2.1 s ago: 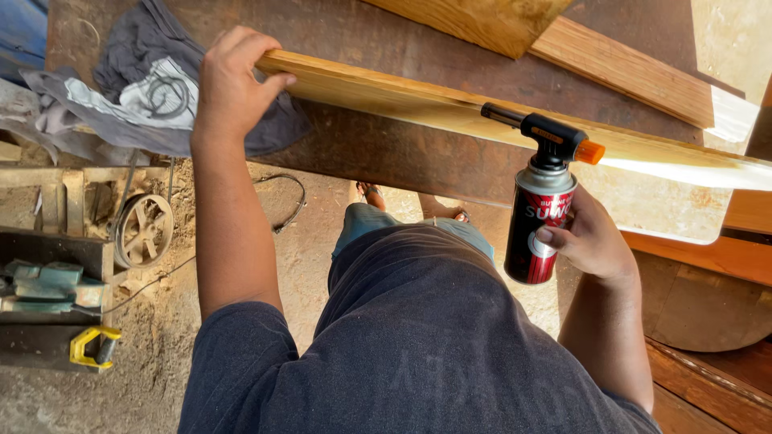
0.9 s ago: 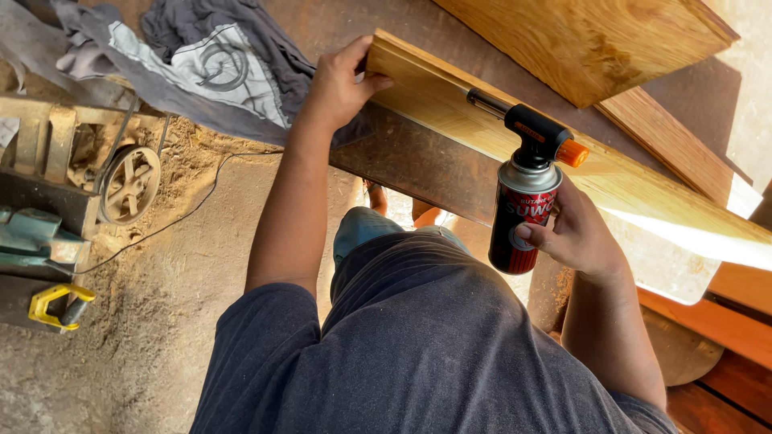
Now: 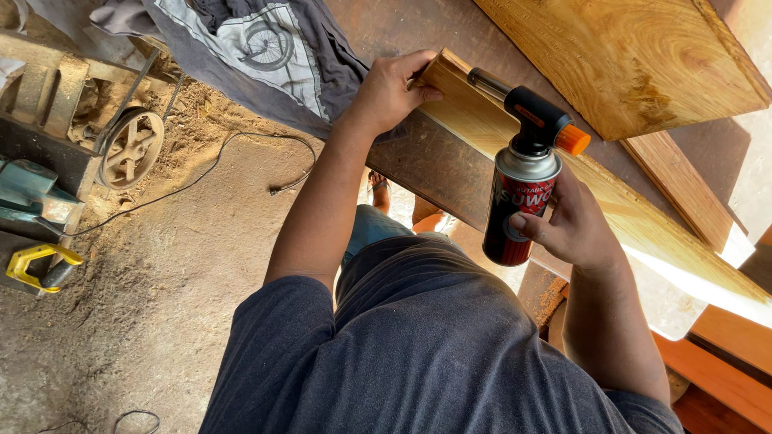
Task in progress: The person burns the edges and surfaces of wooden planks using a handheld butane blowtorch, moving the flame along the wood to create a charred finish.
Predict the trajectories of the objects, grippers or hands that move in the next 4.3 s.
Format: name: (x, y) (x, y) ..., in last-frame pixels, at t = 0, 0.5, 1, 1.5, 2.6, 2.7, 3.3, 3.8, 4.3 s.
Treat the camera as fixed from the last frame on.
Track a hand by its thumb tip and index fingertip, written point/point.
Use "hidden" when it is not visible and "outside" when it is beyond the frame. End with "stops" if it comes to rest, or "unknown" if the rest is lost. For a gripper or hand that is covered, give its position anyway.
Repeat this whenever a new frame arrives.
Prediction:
butane blowtorch with red canister: (525, 178) (548, 198) (536, 202) (541, 224) (549, 257) (550, 258) (552, 271) (550, 278) (551, 285)
long light wooden plank: (609, 205) (517, 155) (498, 158) (617, 252) (581, 237) (581, 236) (578, 238) (576, 244) (576, 245)
left hand: (442, 92)/(443, 55) (433, 110)/(437, 80) (430, 115)/(440, 88) (424, 117)/(437, 92) (415, 114)/(424, 95) (413, 114)/(424, 94) (402, 109)/(412, 91) (397, 108)/(405, 88) (384, 104)/(392, 84)
right hand: (514, 224)/(518, 166) (556, 237)/(542, 179) (543, 240)/(524, 188) (550, 262)/(535, 204) (553, 291)/(545, 240) (556, 292)/(546, 241) (554, 303)/(547, 255) (553, 309)/(547, 261) (553, 315)/(549, 266)

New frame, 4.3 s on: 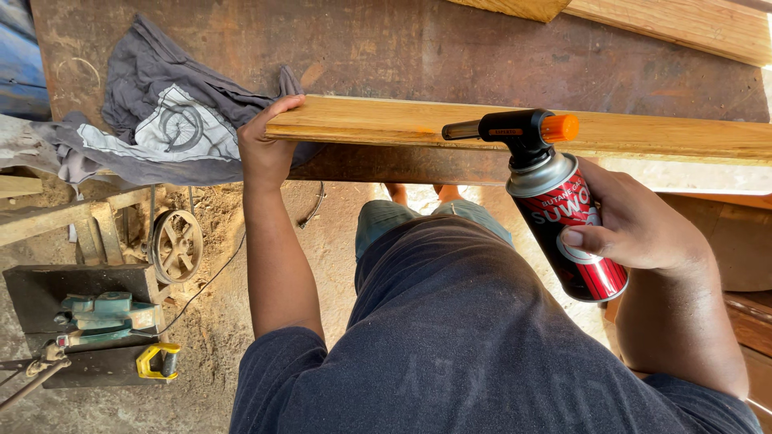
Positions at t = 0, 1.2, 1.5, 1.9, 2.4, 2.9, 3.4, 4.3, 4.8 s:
butane blowtorch with red canister: (552, 203) (565, 217) (565, 222) (559, 220) (577, 225) (578, 229) (597, 232) (610, 234) (599, 244)
long light wooden plank: (585, 133) (601, 140) (599, 142) (590, 147) (607, 148) (609, 149) (576, 136) (555, 143) (568, 143)
left hand: (305, 120)/(297, 98) (308, 129)/(227, 75) (318, 148)/(301, 127) (316, 151)/(304, 137) (308, 154)/(296, 138) (306, 149)/(290, 139) (299, 149)/(281, 134) (307, 149)/(294, 133) (383, 163)/(382, 143)
right hand: (562, 238)/(546, 181) (573, 248)/(561, 197) (569, 256)/(560, 198) (564, 250)/(552, 199) (585, 255)/(573, 210) (587, 259)/(575, 210) (603, 264)/(597, 218) (616, 269)/(612, 225) (603, 273)/(597, 229)

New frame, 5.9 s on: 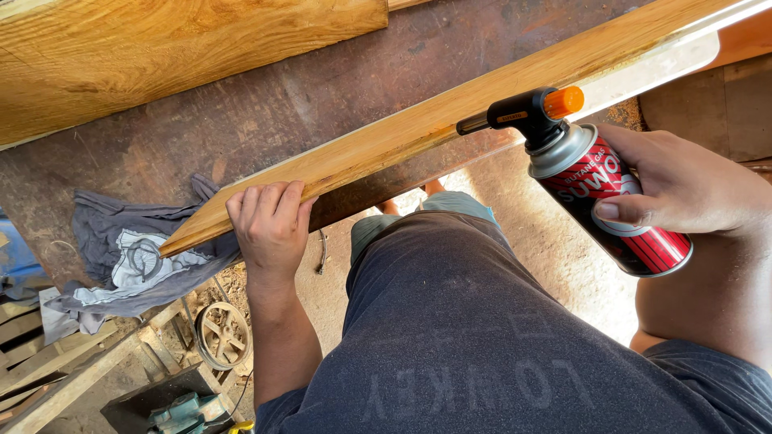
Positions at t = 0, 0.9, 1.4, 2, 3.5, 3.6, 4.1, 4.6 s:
butane blowtorch with red canister: (581, 178) (552, 190) (549, 187) (602, 176) (581, 216) (583, 215) (583, 208) (607, 205)
long light wooden plank: (501, 92) (494, 96) (488, 97) (498, 101) (512, 92) (508, 93) (488, 103) (491, 104)
left hand: (314, 198)/(299, 182) (326, 203)/(317, 186) (325, 207)/(316, 188) (318, 202)/(308, 186) (312, 216)/(320, 173) (308, 217)/(320, 175) (309, 231)/(321, 184) (309, 230)/(321, 182)
right hand: (597, 213)/(577, 150) (567, 220)/(556, 169) (563, 218)/(561, 174) (613, 213)/(595, 159) (596, 247)/(576, 194) (603, 248)/(578, 194) (598, 237)/(571, 186) (624, 234)/(594, 180)

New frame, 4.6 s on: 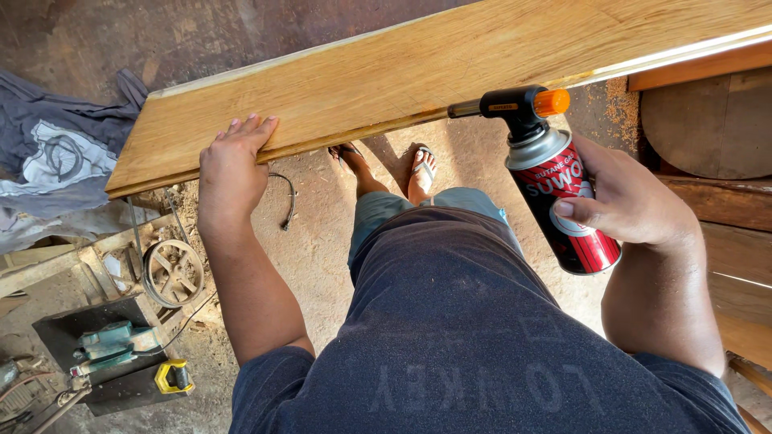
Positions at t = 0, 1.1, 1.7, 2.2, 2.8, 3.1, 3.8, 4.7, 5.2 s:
butane blowtorch with red canister: (550, 178) (550, 181) (567, 179) (592, 179) (589, 183) (571, 187) (599, 176) (654, 167) (683, 160)
left hand: (257, 164)/(274, 116) (256, 165)/(271, 117) (254, 162)/(267, 113) (248, 164)/(265, 114) (247, 164)/(261, 114) (246, 164)/(260, 113) (242, 160)/(257, 110) (236, 162)/(246, 112) (232, 159)/(239, 110)
right hand: (555, 208)/(546, 153) (553, 212)/(550, 158) (574, 211)/(569, 162) (595, 213)/(590, 152) (593, 216)/(586, 165) (573, 215)/(572, 168) (603, 209)/(598, 152) (652, 196)/(651, 144) (677, 187)/(681, 145)

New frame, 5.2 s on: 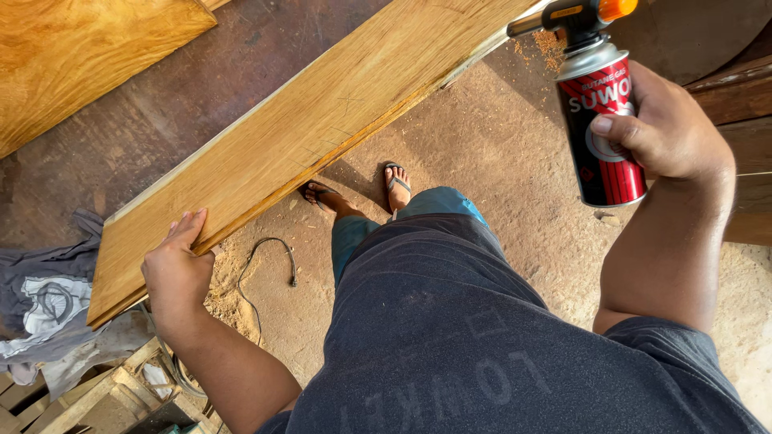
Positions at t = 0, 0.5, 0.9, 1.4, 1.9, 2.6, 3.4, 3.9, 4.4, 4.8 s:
butane blowtorch with red canister: (597, 99) (645, 91) (640, 102) (568, 141) (510, 132) (487, 136) (500, 127) (527, 102) (548, 100) (552, 94)
long light wooden plank: (374, 75) (377, 77) (378, 74) (375, 78) (362, 76) (359, 76) (358, 75) (353, 66) (341, 62) (312, 90)
left hand: (211, 252)/(202, 210) (209, 249)/(198, 207) (206, 252)/(198, 208) (200, 249)/(195, 206) (193, 250)/(190, 203) (188, 243)/(189, 197) (188, 245)/(187, 198) (184, 254)/(178, 204) (169, 213)/(172, 171) (203, 188)/(178, 179)
right hand: (598, 127)/(593, 84) (655, 104)/(639, 72) (653, 119)/(633, 73) (567, 178)/(561, 117) (504, 168)/(524, 117) (492, 163)/(511, 121) (504, 154)/(526, 109) (522, 134)/(548, 88) (539, 139)/(547, 79) (552, 135)/(540, 87)

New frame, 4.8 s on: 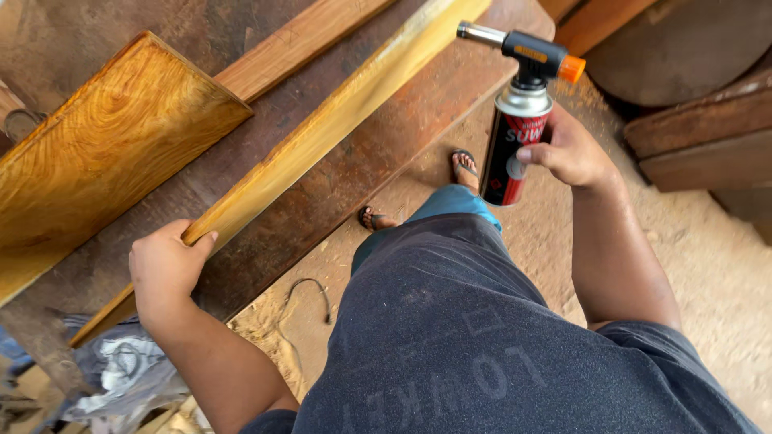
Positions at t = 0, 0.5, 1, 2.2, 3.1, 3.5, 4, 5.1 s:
butane blowtorch with red canister: (519, 121) (548, 104) (539, 89) (570, 71) (583, 60) (597, 47) (586, 51) (609, 42)
long light wooden plank: (308, 140) (291, 161) (304, 171) (306, 167) (303, 166) (301, 167) (299, 162) (307, 162)
left hand: (215, 234)/(194, 228) (288, 174)/(255, 179) (302, 179)/(276, 176) (283, 190)/(272, 182) (288, 184)/(271, 185) (290, 184)/(270, 186) (291, 182)/(268, 181) (304, 185)/(283, 182)
right hand: (523, 157)/(508, 116) (570, 135)/(537, 104) (563, 118)/(528, 70) (594, 103)/(562, 48) (602, 96)/(582, 28) (612, 88)/(598, 29) (603, 94)/(583, 38) (637, 84)/(601, 37)

